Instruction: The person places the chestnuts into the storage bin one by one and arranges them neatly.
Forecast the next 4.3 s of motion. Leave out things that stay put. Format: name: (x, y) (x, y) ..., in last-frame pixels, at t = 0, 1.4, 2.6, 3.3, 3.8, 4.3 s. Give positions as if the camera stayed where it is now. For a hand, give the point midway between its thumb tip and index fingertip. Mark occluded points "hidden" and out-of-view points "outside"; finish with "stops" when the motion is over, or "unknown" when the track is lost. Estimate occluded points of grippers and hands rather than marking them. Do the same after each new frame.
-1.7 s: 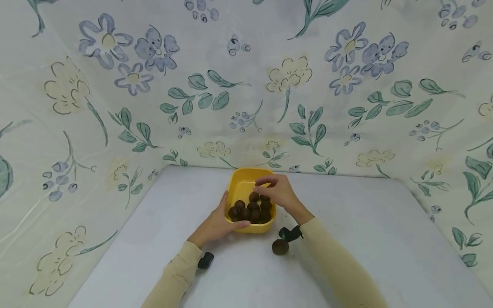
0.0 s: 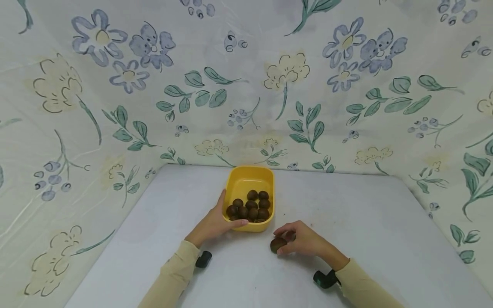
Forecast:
brown chestnut: (278, 245) (291, 216) (268, 185) (259, 192) (260, 196) (258, 196)
right hand: (262, 242) (278, 215) (256, 184) (247, 189) (243, 195) (242, 195)

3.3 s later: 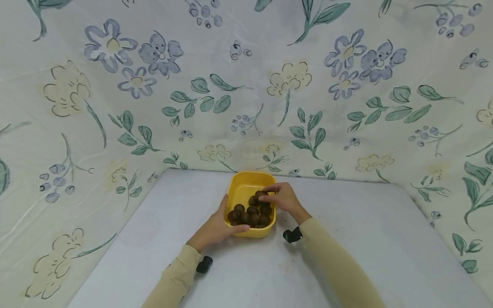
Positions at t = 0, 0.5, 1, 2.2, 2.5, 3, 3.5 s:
right hand: (248, 193) (244, 199) (244, 199) (244, 200) (244, 198) (255, 183) (280, 179)

